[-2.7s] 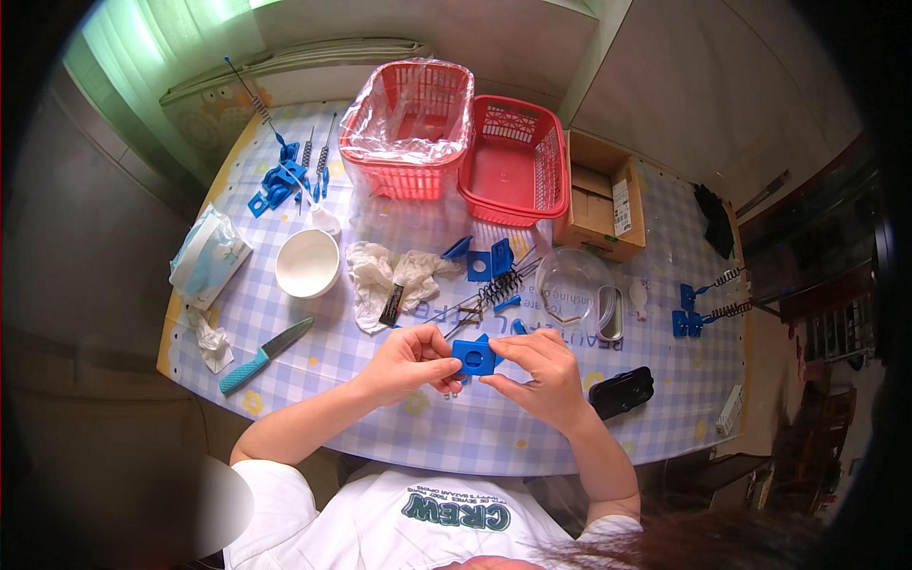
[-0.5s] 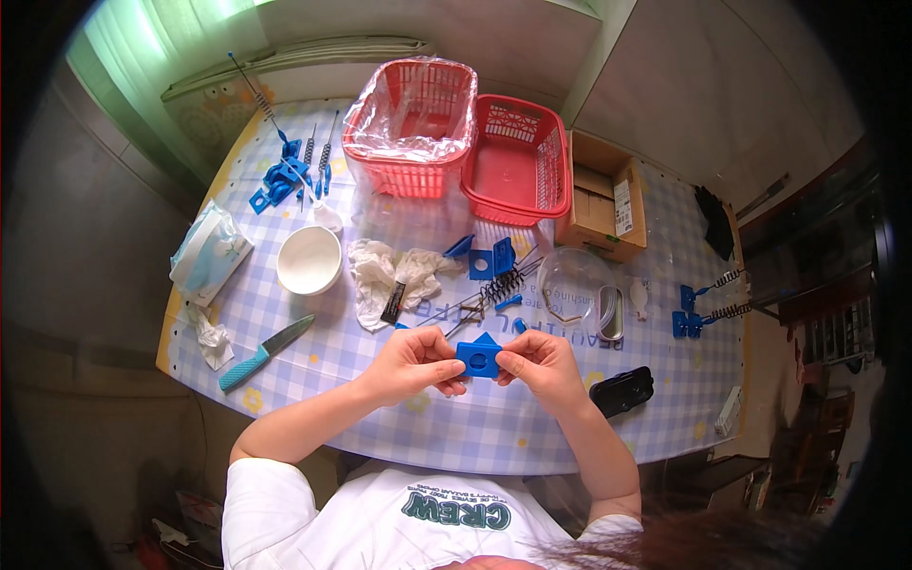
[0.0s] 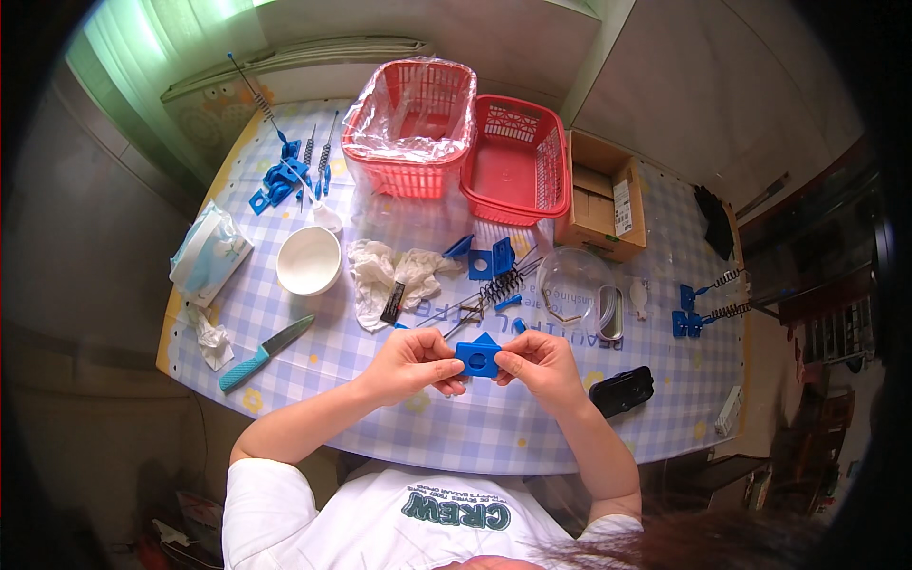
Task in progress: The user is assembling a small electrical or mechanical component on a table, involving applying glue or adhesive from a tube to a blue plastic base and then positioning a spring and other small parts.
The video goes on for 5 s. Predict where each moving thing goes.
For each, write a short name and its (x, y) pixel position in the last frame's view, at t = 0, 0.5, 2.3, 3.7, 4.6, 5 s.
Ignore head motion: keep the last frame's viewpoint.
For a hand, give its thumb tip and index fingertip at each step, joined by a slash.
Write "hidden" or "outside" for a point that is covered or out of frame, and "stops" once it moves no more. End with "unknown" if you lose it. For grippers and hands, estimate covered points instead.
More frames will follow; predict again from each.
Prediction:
left hand: (457, 363)/(451, 363) (458, 364)/(452, 366) (455, 362)/(450, 363) (465, 377)/(456, 392) unknown

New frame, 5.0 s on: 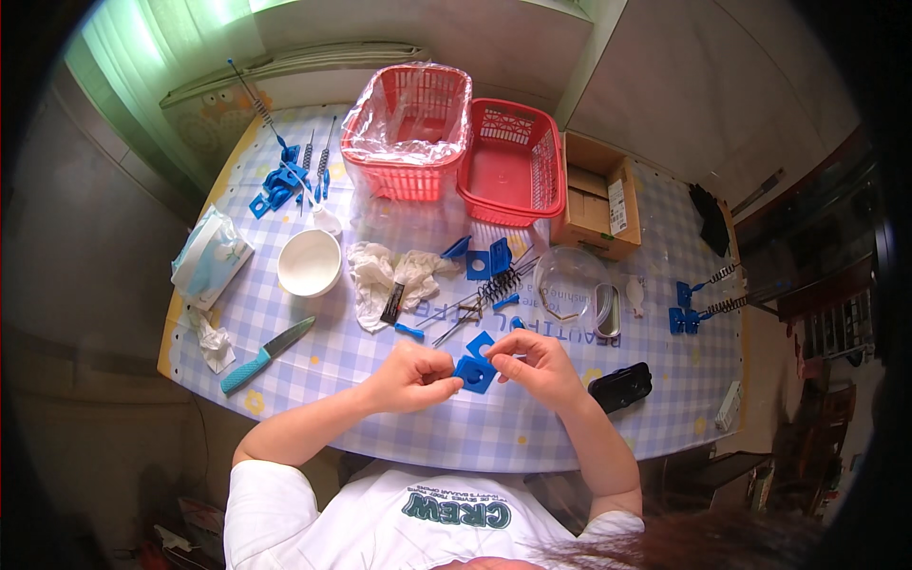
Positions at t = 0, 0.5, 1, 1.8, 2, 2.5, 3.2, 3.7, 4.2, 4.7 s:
blue slotted plastic base: (473, 375) (476, 382) (469, 385) (464, 400) (465, 400) (468, 396) (462, 373) (465, 364) (472, 374) (473, 377)
blue plastic plate with round hole: (473, 375) (476, 382) (469, 386) (464, 401) (465, 401) (468, 396) (462, 373) (465, 364) (472, 374) (473, 377)
left hand: (457, 383)/(439, 388) (463, 387)/(446, 387) (457, 381)/(439, 382) (457, 396)/(432, 394) (458, 393)/(434, 394) (459, 379)/(449, 392) (445, 356)/(438, 375) (446, 351)/(438, 374) (460, 385)/(439, 399) (460, 388)/(434, 403)
right hand: (495, 360)/(491, 355) (484, 374)/(481, 363) (485, 375)/(486, 369) (478, 394)/(492, 396) (479, 393)/(494, 394) (482, 381)/(489, 394) (477, 385)/(487, 401) (478, 376)/(488, 395) (491, 363)/(496, 378) (489, 363)/(501, 376)

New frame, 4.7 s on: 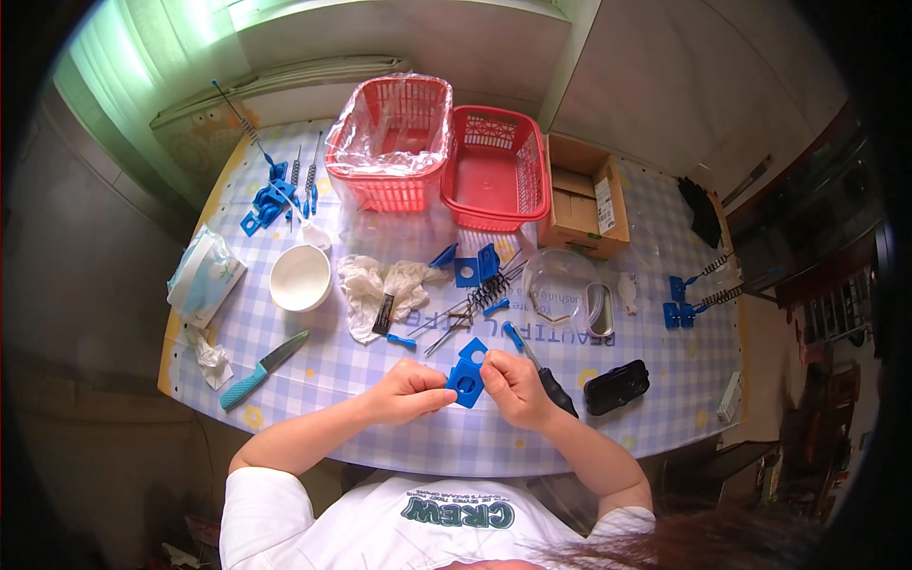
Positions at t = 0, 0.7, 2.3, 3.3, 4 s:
blue slotted plastic base: (466, 385) (464, 385) (460, 412) stops
blue plastic plate with round hole: (466, 385) (464, 385) (460, 413) stops
right hand: (480, 370)/(494, 382) (481, 372)/(495, 384) (471, 395)/(491, 403) (475, 396)/(492, 405) (478, 406)/(477, 406)

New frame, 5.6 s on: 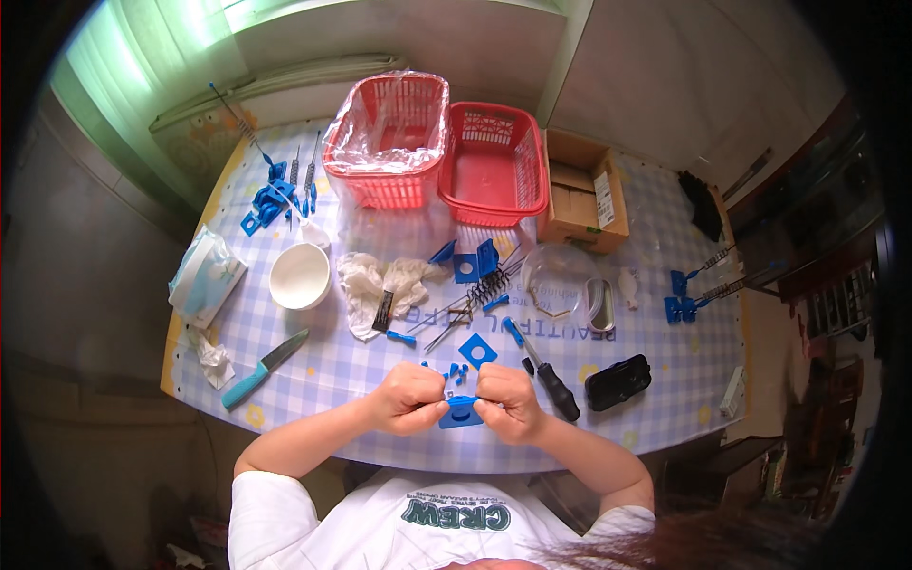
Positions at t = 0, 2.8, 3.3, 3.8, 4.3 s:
blue slotted plastic base: (460, 412) (461, 413) (461, 414) (460, 414) (448, 389)
blue plastic plate with round hole: (460, 413) (461, 415) (461, 416) (460, 416) (448, 389)

